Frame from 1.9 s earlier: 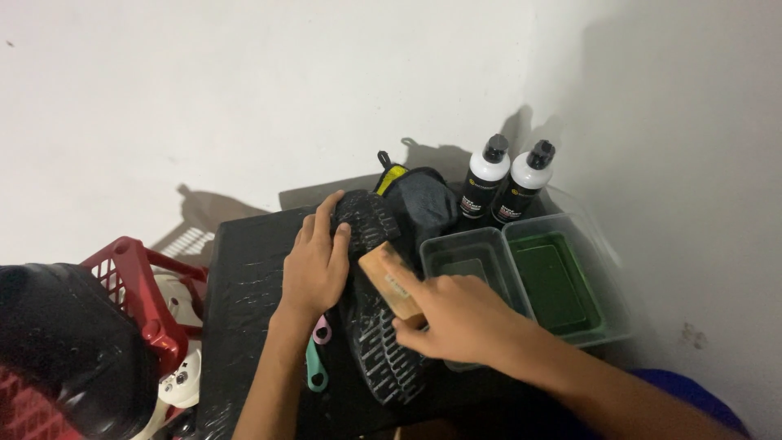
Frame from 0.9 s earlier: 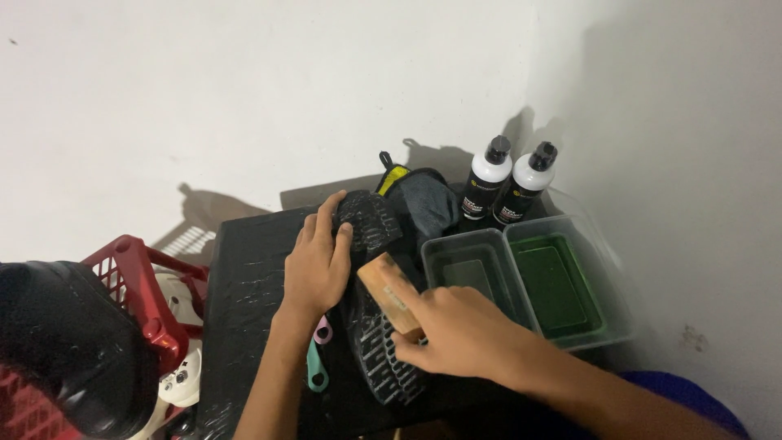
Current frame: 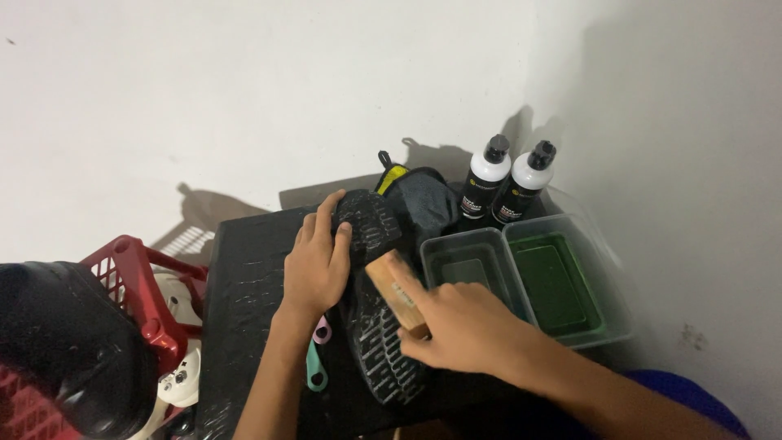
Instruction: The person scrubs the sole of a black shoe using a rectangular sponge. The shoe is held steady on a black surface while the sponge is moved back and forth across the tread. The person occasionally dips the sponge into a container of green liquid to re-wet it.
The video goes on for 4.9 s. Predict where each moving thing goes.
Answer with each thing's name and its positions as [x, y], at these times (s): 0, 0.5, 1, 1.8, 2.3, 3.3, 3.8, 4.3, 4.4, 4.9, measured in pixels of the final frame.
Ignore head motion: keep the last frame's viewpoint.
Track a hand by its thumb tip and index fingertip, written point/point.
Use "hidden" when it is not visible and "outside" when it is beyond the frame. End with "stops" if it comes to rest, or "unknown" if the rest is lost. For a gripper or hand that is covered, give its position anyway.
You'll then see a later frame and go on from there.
rectangular wooden scrub brush: [398, 291] [402, 289] [398, 297] [392, 301] [382, 314] [398, 293] [401, 291] [387, 304] [382, 313] [391, 300]
right hand: [405, 336]/[385, 257] [398, 323]/[388, 256] [395, 331]/[384, 272] [387, 343]/[378, 274] [381, 362]/[369, 282] [392, 337]/[385, 260] [392, 339]/[385, 260] [383, 353]/[376, 274] [381, 362]/[369, 282] [388, 347]/[377, 272]

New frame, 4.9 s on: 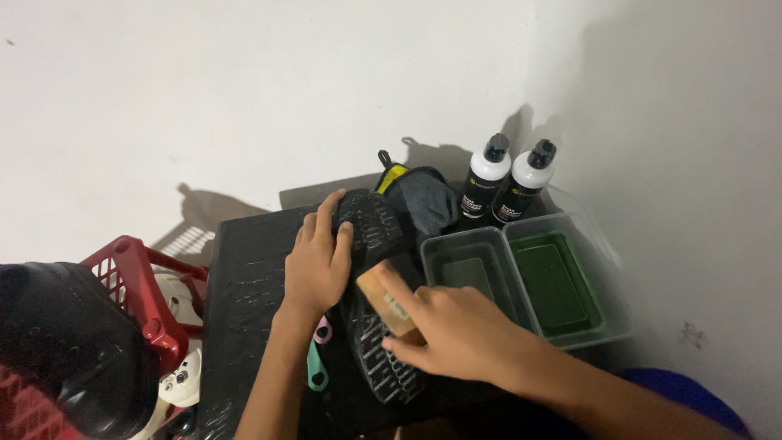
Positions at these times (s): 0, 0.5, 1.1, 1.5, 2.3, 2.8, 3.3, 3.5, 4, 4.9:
rectangular wooden scrub brush: [390, 299] [398, 291] [382, 309] [380, 311] [382, 310] [380, 316] [380, 315] [399, 292] [392, 299] [384, 308]
right hand: [387, 346]/[376, 272] [393, 335]/[387, 259] [381, 359]/[371, 276] [382, 362]/[369, 281] [382, 360]/[369, 276] [379, 367]/[367, 283] [380, 364]/[366, 280] [394, 335]/[386, 260] [388, 344]/[380, 267] [385, 355]/[374, 276]

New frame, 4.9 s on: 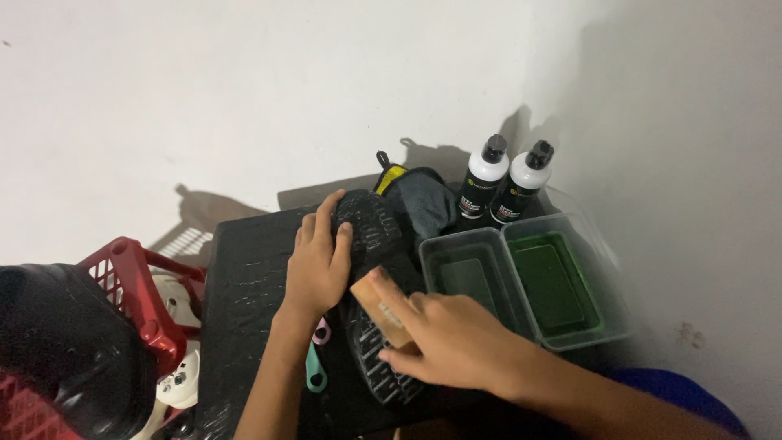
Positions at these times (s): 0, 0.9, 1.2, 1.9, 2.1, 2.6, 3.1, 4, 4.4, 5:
rectangular wooden scrub brush: [384, 308] [384, 306] [391, 295] [396, 293] [381, 311] [385, 306] [395, 287] [396, 281] [401, 280] [385, 296]
right hand: [384, 356]/[373, 276] [383, 354]/[370, 275] [388, 340]/[380, 264] [393, 338]/[384, 260] [381, 362]/[368, 278] [384, 354]/[371, 275] [392, 326]/[380, 259] [393, 319]/[383, 256] [394, 320]/[384, 255] [386, 338]/[372, 268]

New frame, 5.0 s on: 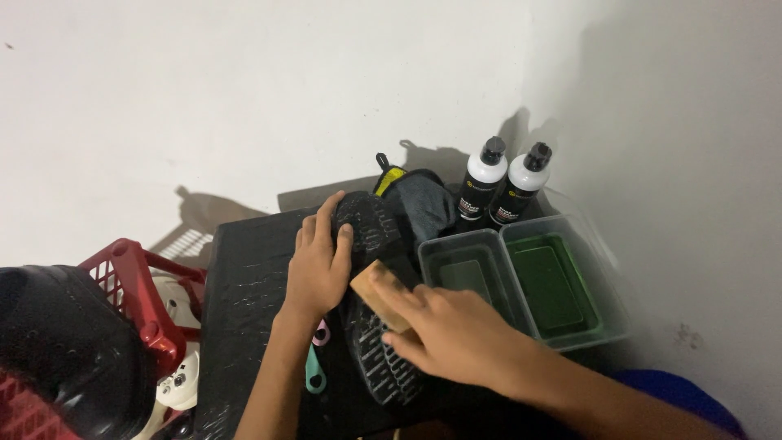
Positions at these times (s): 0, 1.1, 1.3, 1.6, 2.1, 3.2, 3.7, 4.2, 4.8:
rectangular wooden scrub brush: [385, 298] [385, 318] [403, 297] [387, 314] [399, 300] [388, 311] [392, 299] stops
right hand: [386, 340]/[372, 269] [385, 362]/[367, 285] [400, 336]/[385, 264] [387, 357]/[370, 283] [395, 337]/[381, 271] [386, 355]/[371, 281] [389, 339]/[375, 275] [394, 345]/[377, 267] [393, 338]/[368, 280]

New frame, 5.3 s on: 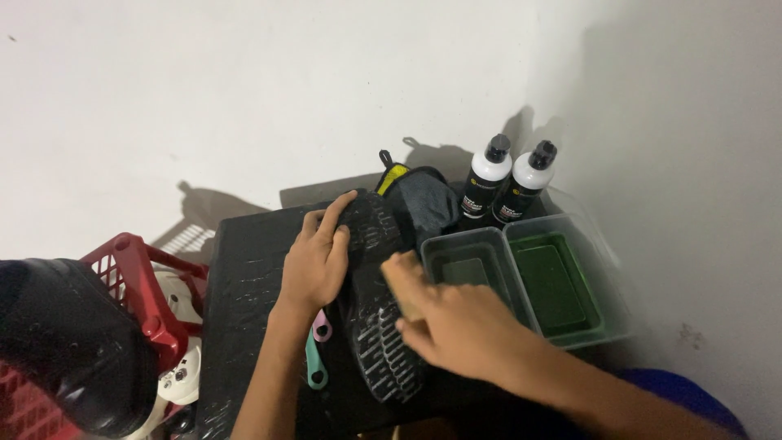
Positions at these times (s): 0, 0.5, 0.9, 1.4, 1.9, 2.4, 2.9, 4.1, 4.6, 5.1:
rectangular wooden scrub brush: [406, 288] [412, 277] [405, 279] [398, 285] [402, 272] [399, 289] [397, 292] [407, 279] [415, 274] [403, 287]
left hand: [342, 223]/[353, 193] [343, 226]/[353, 192] [347, 227]/[334, 185] [345, 225]/[339, 191] stops
right hand: [407, 317]/[389, 270] [408, 309]/[404, 250] [400, 316]/[389, 257] [395, 322]/[380, 265] [400, 306]/[379, 248] [392, 328]/[381, 256] [390, 331]/[377, 266] [401, 317]/[389, 249] [404, 309]/[399, 242] [395, 328]/[386, 257]

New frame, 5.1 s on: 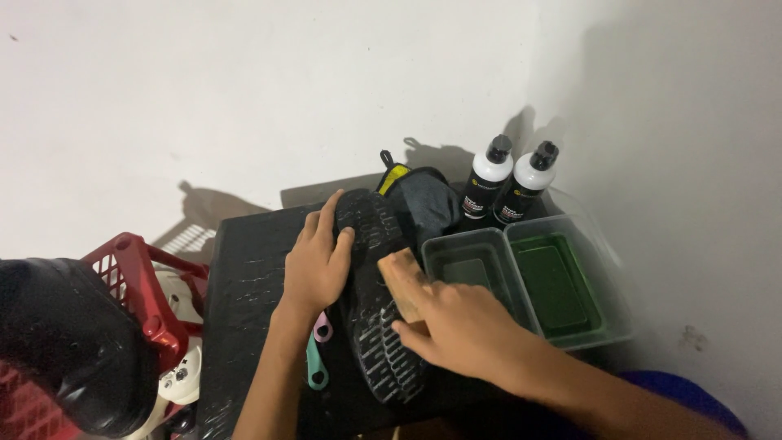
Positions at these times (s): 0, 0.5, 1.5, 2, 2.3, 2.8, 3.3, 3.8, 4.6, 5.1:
rectangular wooden scrub brush: [404, 287] [405, 287] [412, 280] [408, 285] [406, 289] [421, 274] [410, 281] [389, 315] [388, 302] [404, 283]
right hand: [397, 328]/[387, 257] [399, 329]/[387, 257] [405, 315]/[395, 252] [402, 321]/[388, 252] [400, 330]/[386, 263] [413, 311]/[407, 238] [404, 318]/[391, 260] [387, 357]/[372, 278] [388, 346]/[369, 274] [402, 317]/[387, 263]

